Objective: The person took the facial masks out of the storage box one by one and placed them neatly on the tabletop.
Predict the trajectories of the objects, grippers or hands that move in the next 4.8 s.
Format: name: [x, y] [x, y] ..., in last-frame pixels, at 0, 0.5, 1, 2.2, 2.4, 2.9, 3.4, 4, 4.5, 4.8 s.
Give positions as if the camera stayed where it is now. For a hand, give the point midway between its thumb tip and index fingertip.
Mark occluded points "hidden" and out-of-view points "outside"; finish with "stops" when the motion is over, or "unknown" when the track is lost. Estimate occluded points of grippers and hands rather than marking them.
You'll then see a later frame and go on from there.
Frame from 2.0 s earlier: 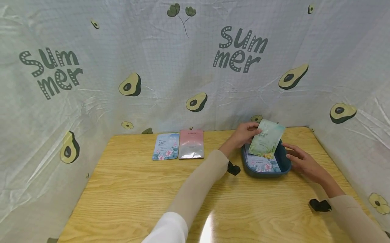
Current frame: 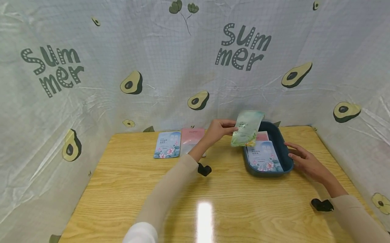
green facial mask packet: [247, 129] [240, 129] [228, 127] [224, 139] [225, 139] [224, 140] [220, 141] stops
left hand: [235, 126] [227, 127] [216, 127] [213, 135] [213, 136] [210, 139] [206, 139] [204, 138] [201, 138] [204, 140]

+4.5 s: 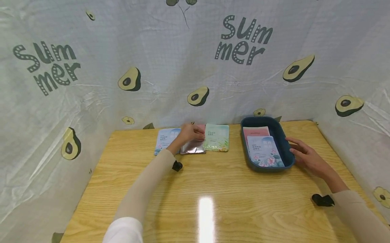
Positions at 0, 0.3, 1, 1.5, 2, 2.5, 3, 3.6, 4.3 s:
green facial mask packet: [216, 138] [219, 139] [226, 142] stops
blue floral facial mask packet: [264, 151] [264, 151] [264, 151] [264, 151] [264, 151] [264, 151] [267, 152] [270, 148] [273, 148]
left hand: [202, 135] [205, 137] [215, 135] [254, 131] [266, 136] [261, 139] [260, 141] [261, 133] [269, 135]

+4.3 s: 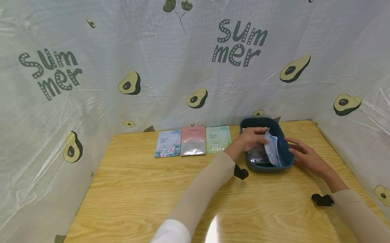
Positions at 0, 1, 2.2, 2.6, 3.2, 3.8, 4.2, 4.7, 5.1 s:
blue floral facial mask packet: [272, 148] [259, 142] [243, 131] [226, 131] [208, 138] [189, 145] [182, 150] [170, 160] [165, 166]
left hand: [267, 135] [252, 134] [233, 130] [217, 130] [197, 136] [177, 144] [169, 148] [157, 156] [151, 162]

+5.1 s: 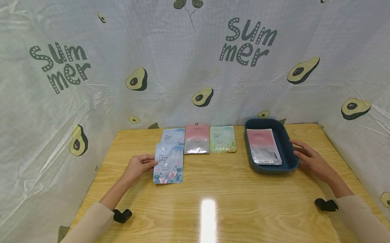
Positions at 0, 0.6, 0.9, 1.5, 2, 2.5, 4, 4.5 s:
blue floral facial mask packet: [169, 163] [166, 165] [164, 166] [165, 170] [163, 173] [163, 172] [165, 170] [167, 171]
left hand: [154, 159] [152, 161] [151, 162] [152, 168] [152, 170] [152, 170] [153, 167] [149, 164]

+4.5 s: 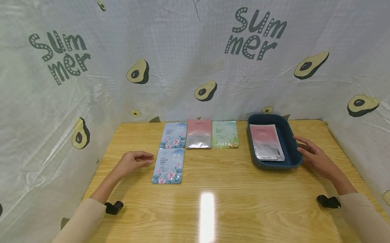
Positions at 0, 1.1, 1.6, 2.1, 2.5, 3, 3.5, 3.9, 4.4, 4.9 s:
pink and silver facial mask packet: [266, 142] [266, 142] [266, 142] [266, 142] [266, 142] [266, 142] [266, 142] [270, 148] [273, 148] [275, 142]
left hand: [150, 159] [205, 143] [233, 135] [259, 130] [277, 127] [271, 129] [267, 132] [270, 136] [270, 133] [269, 123]

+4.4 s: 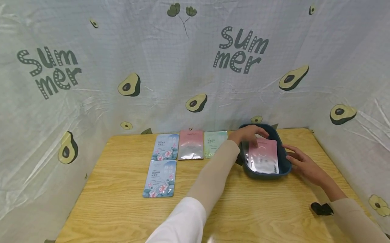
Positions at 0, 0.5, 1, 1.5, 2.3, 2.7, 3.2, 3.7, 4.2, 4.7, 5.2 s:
pink and silver facial mask packet: [263, 156] [265, 150] [265, 150] [268, 150] [266, 149] [263, 138] [268, 142] [265, 140] [253, 143] [248, 146] [237, 145]
left hand: [259, 141] [258, 131] [254, 136] [254, 134] [255, 136] [248, 132] [254, 133] [250, 134] [241, 134] [234, 140] [223, 141]

